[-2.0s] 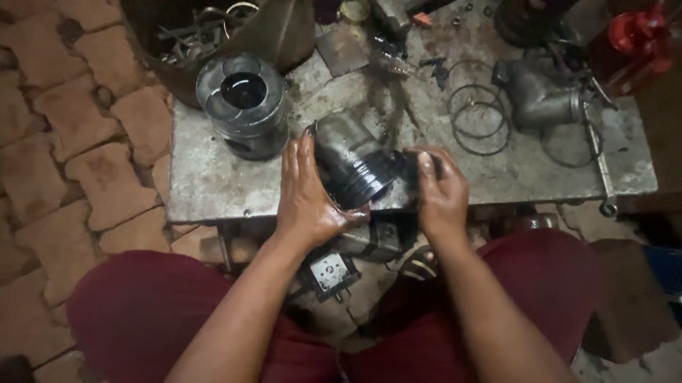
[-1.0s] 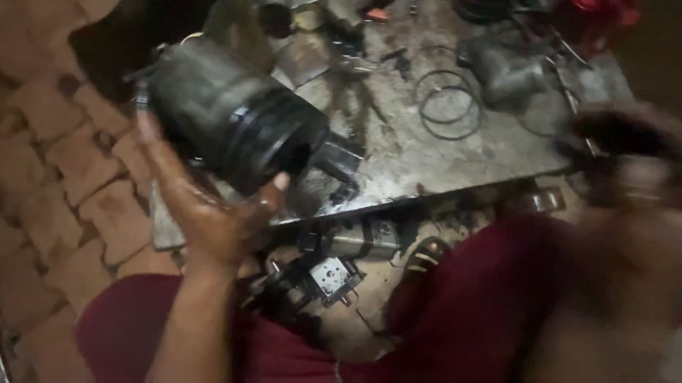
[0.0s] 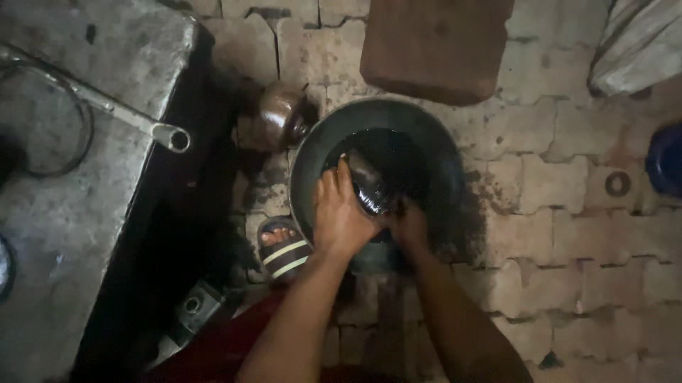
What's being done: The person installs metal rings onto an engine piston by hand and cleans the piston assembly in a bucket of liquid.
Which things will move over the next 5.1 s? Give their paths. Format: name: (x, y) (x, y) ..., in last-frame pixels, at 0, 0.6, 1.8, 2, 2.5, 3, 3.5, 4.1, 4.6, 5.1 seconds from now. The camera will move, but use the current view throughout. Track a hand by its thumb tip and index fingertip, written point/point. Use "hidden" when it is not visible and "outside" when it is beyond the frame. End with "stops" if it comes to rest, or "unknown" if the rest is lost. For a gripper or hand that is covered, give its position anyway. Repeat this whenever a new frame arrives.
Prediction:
dark oily grooved engine piston: (369, 186) (371, 201) (369, 208) (374, 211) (375, 212) (378, 212) (368, 214) (376, 233) stops
left hand: (390, 216)/(339, 155) (363, 221)/(346, 163) (368, 199)/(339, 193) (373, 211)/(342, 193) (394, 223)/(350, 178) (368, 192)/(367, 199) (350, 188)/(349, 199) (370, 202)/(364, 222) (370, 201)/(362, 210) (366, 203)/(367, 218)
right hand: (380, 218)/(393, 202) (370, 215)/(383, 193) (390, 205)/(385, 201) (390, 201)/(389, 202) (387, 205)/(390, 203) (405, 192)/(393, 199) (406, 231)/(410, 221) (391, 214)/(389, 209) (404, 219)/(405, 219) (387, 207)/(382, 209)

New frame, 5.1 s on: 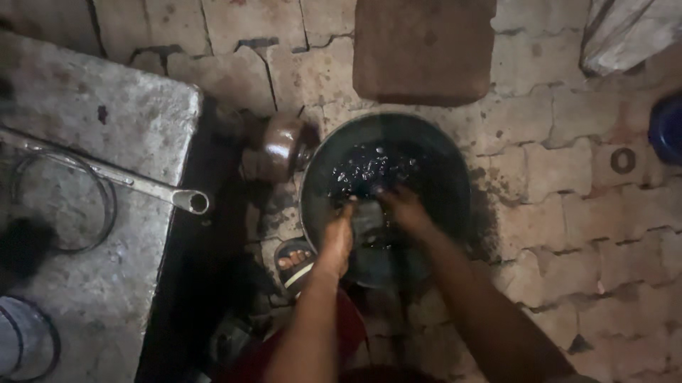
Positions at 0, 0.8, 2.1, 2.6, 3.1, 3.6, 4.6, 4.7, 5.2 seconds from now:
dark oily grooved engine piston: (370, 217) (370, 210) (364, 212) (358, 218) (365, 220) (369, 222) (360, 227) (368, 226) (377, 217)
left hand: (354, 195)/(362, 208) (346, 191)/(346, 199) (366, 237)/(373, 219) (318, 194)/(333, 202) (322, 200)/(337, 217) (329, 205)/(331, 208) (358, 200)/(367, 201) (361, 215)/(362, 202) (359, 225)/(359, 212)
right hand: (381, 192)/(378, 193) (399, 218)/(405, 196) (413, 207)/(407, 203) (368, 213)/(362, 206) (390, 206)/(399, 184) (406, 209)/(413, 187) (352, 215)/(351, 235) (364, 209)/(365, 228) (401, 198)/(409, 187)

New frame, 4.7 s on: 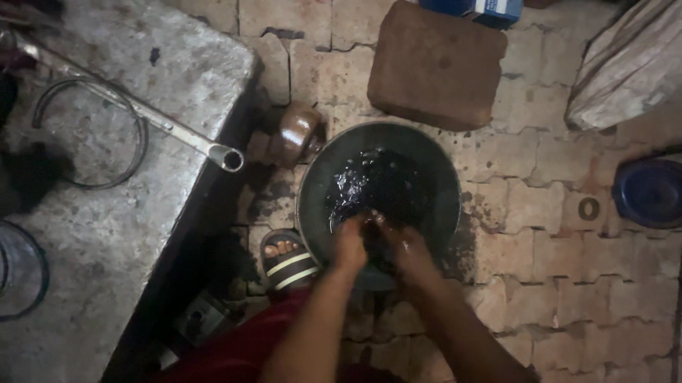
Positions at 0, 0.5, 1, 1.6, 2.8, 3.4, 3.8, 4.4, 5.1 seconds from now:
dark oily grooved engine piston: (375, 238) (378, 233) (378, 220) (480, 185) (499, 341) hidden outside outside outside
left hand: (367, 228)/(369, 215) (364, 237)/(364, 225) (360, 200)/(362, 204) (329, 191)/(332, 196) (463, 346)/(435, 263) unknown
right hand: (380, 219)/(375, 238) (402, 219)/(410, 210) (390, 227)/(410, 200) (472, 212)/(506, 163) outside/(428, 303) unknown

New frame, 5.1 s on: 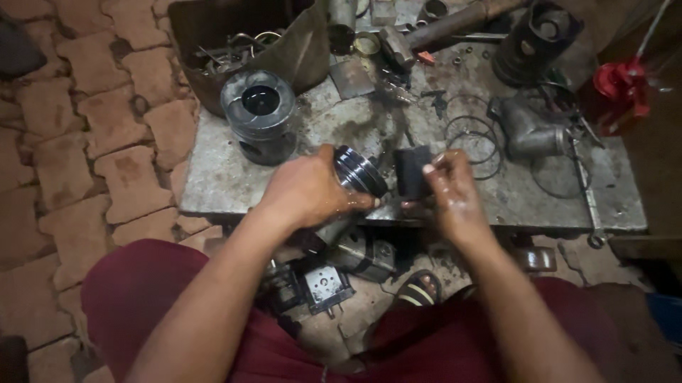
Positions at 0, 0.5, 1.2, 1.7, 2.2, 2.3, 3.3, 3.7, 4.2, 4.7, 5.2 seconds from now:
dark oily grooved engine piston: (341, 191) (356, 185) (352, 182) (354, 188) (356, 187) (355, 189) (353, 183) (356, 184) (352, 183) (354, 184) (357, 191)
small black piece of sandpaper: (412, 172) (409, 182) (410, 183) (403, 189) (408, 191) (406, 183) (401, 201) (402, 206) (401, 213) (404, 183) (407, 217)
left hand: (370, 204)/(324, 158) (377, 213)/(334, 147) (377, 218)/(342, 161) (370, 215)/(345, 160) (371, 217)/(353, 158) (371, 217)/(353, 159) (366, 215)/(362, 151) (362, 215)/(351, 159) (361, 219)/(349, 161) (364, 217)/(354, 157) (358, 228)/(358, 169)
right hand: (428, 172)/(434, 168) (394, 186)/(399, 168) (392, 180)/(402, 174) (383, 171)/(397, 172) (385, 174)/(400, 179) (385, 175)/(401, 180) (383, 175)/(399, 179) (384, 178)/(396, 182) (382, 185)/(395, 186) (385, 171)/(397, 173) (390, 198)/(404, 197)

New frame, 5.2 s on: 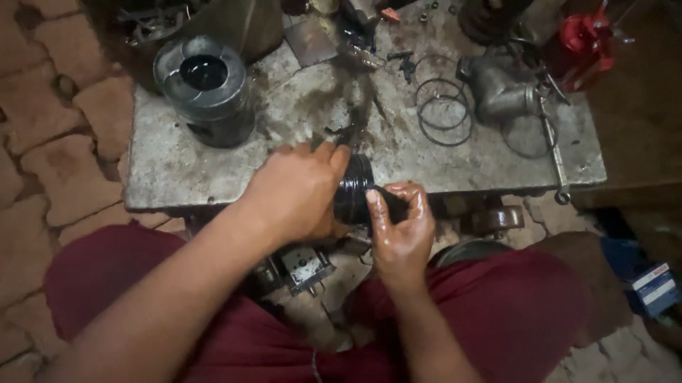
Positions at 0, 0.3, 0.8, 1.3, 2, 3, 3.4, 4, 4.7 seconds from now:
small black piece of sandpaper: (391, 205) (384, 162) (388, 193) (370, 141) (378, 182) (382, 180) (381, 188) (370, 199) (373, 192)
left hand: (339, 230)/(334, 163) (335, 225)/(342, 151) (339, 225)/(342, 150) (336, 224)/(338, 148) (337, 223)/(344, 141) (326, 235)/(350, 155) (366, 227)/(325, 146) (355, 231)/(327, 136) (361, 235)/(329, 140)
right hand: (372, 194)/(388, 192) (364, 155)/(379, 160) (366, 181)/(382, 185) (349, 140)/(371, 142) (362, 165)/(379, 172) (382, 202)/(376, 168) (387, 193)/(383, 178) (377, 210)/(366, 188) (370, 201)/(359, 185)

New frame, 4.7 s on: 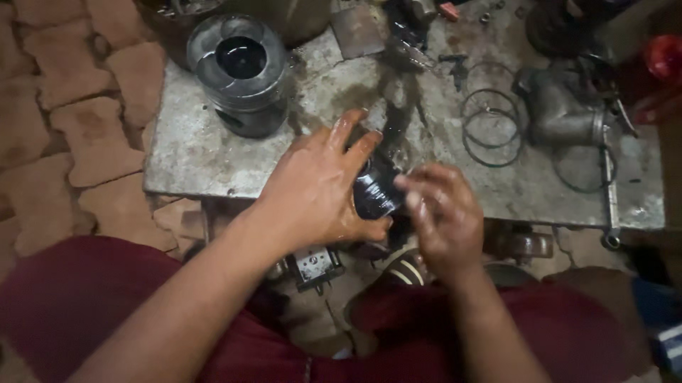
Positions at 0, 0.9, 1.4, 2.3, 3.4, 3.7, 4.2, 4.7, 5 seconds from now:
dark oily grooved engine piston: (359, 179) (362, 173) (363, 167) (357, 177) (360, 183) (366, 180) (375, 181) stops
small black piece of sandpaper: (405, 196) (410, 180) (394, 198) hidden hidden (373, 210) (416, 192) (412, 185) (411, 194)
left hand: (383, 238)/(366, 133) (386, 232)/(344, 117) (388, 234)/(348, 116) (391, 235)/(349, 126) (394, 238)/(362, 122) (388, 241)/(367, 126) (401, 237)/(367, 123) (397, 238)/(368, 121) (398, 235)/(367, 115)
right hand: (399, 205)/(391, 187) (409, 201)/(409, 181) (389, 205)/(386, 194) (398, 199)/(396, 198) (385, 199)/(388, 194) (396, 197)/(397, 190) (406, 184)/(406, 179) (408, 197)/(408, 186) (408, 196)/(407, 189)

